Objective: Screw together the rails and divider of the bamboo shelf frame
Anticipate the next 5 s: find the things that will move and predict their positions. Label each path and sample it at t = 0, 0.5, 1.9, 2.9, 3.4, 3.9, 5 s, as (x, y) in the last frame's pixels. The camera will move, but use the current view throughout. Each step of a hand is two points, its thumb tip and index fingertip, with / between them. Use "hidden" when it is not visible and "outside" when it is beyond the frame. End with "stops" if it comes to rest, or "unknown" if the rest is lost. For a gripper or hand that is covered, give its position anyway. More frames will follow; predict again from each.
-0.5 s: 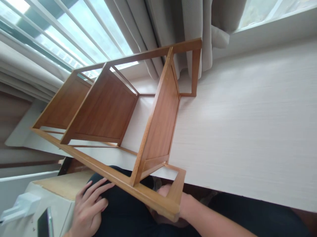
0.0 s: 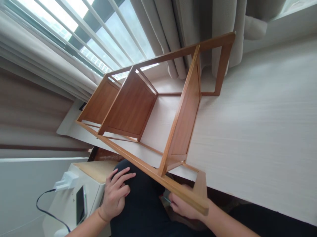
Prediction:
silver L-shaped hex key: (167, 199) hidden (170, 202) (161, 195) (162, 189) (164, 190) (177, 190)
left hand: (124, 189)/(126, 196) (124, 189)/(127, 197) (125, 192)/(128, 200) (124, 193)/(127, 200) (123, 195)/(126, 202) (119, 197)/(123, 204) (116, 194)/(118, 201)

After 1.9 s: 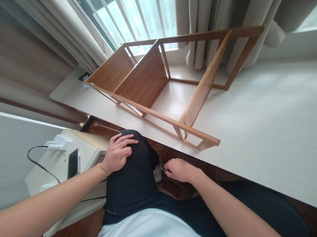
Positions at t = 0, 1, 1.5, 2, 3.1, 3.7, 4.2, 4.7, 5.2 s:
silver L-shaped hex key: (162, 169) (157, 161) (160, 155) (162, 157) (173, 158) (181, 152) (192, 152) (218, 158) (200, 167)
left hand: (128, 150)/(128, 157) (126, 152)/(127, 158) (125, 153)/(126, 160) (121, 153)/(123, 160) (118, 151)/(119, 157) (120, 151)/(121, 155) (120, 150)/(121, 155) (123, 140)/(127, 140) (147, 130)/(151, 121)
right hand: (167, 172)/(169, 175) (162, 166)/(165, 170) (160, 161)/(165, 166) (160, 162)/(164, 167) (173, 166)/(170, 168) (181, 158)/(179, 161) (192, 159)/(190, 162) (216, 164)/(217, 168) (199, 171)/(199, 177)

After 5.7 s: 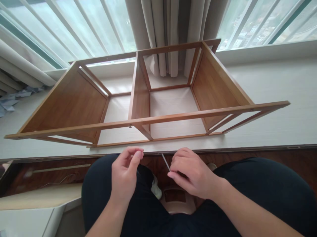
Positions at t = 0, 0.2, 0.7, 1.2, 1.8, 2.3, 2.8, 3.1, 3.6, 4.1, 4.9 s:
silver L-shaped hex key: (166, 162) (158, 158) (152, 148) (137, 150) (132, 144) (131, 144) stops
small metal screw: (130, 126) (130, 126) (130, 126) (130, 126) (130, 126) (137, 127) (137, 127) (137, 128) (136, 127) stops
left hand: (140, 151)/(141, 150) (152, 155)/(154, 161) (155, 147)/(151, 153) (137, 142)/(138, 149) (134, 138)/(134, 145) (132, 138)/(134, 144) (131, 138)/(133, 143) (131, 137)/(131, 145) (131, 136)/(132, 142) (132, 135)/(132, 141) (131, 134)/(132, 144)
right hand: (171, 174)/(175, 179) (161, 167)/(165, 175) (151, 158)/(158, 166) (134, 161)/(141, 163) (128, 155)/(135, 160) (125, 154)/(134, 160) (121, 156)/(132, 157) (121, 155)/(132, 158) (124, 153)/(132, 155) (132, 152)/(131, 154) (129, 151)/(126, 158)

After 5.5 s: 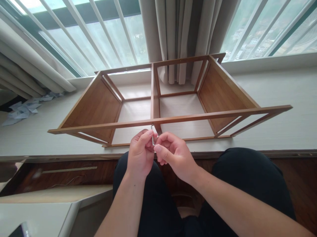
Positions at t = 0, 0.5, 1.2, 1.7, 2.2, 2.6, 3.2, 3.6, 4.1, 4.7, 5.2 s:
left hand: (154, 131)/(152, 142) (154, 129)/(156, 136) (152, 127)/(153, 133) (153, 127)/(153, 135) (153, 127)/(153, 135) (153, 127)/(156, 134) (153, 127)/(156, 137) (155, 128)/(156, 137) (154, 127)/(156, 132) (153, 125)/(156, 133) (153, 126)/(157, 135)
right hand: (152, 149)/(157, 148) (148, 148)/(157, 148) (149, 145)/(153, 148) (149, 143)/(154, 149) (153, 144)/(152, 152) (155, 143)/(150, 149) (154, 142)/(150, 151) (154, 148)/(156, 151) (150, 146)/(156, 148) (156, 143)/(154, 150) (155, 142)/(151, 150)

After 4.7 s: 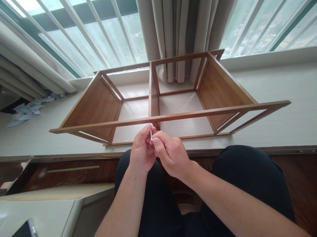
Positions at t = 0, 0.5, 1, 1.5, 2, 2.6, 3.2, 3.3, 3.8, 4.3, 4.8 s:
left hand: (151, 123)/(154, 131) (151, 124)/(156, 133) (152, 127)/(154, 136) (154, 129)/(155, 138) (153, 128)/(155, 133) stops
right hand: (154, 140)/(152, 148) (153, 139)/(150, 147) (153, 138)/(152, 150) (153, 140)/(153, 152) (149, 145)/(154, 148) (146, 143)/(153, 144) (145, 141)/(152, 143) (145, 141)/(152, 143) (148, 139)/(153, 146) (152, 138)/(153, 148) (153, 141)/(151, 150)

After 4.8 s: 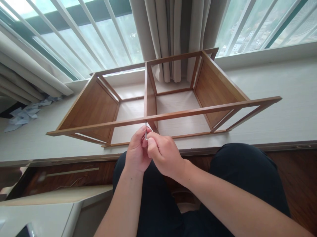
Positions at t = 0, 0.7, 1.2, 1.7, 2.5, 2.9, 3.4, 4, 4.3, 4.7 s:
right hand: (148, 141)/(147, 149) (149, 137)/(140, 151) (140, 144)/(145, 149) (138, 144)/(150, 151) (137, 140)/(149, 142) (136, 140)/(145, 141) (139, 138)/(148, 143) (148, 138)/(149, 144) (149, 139)/(148, 145) (147, 137)/(144, 145)

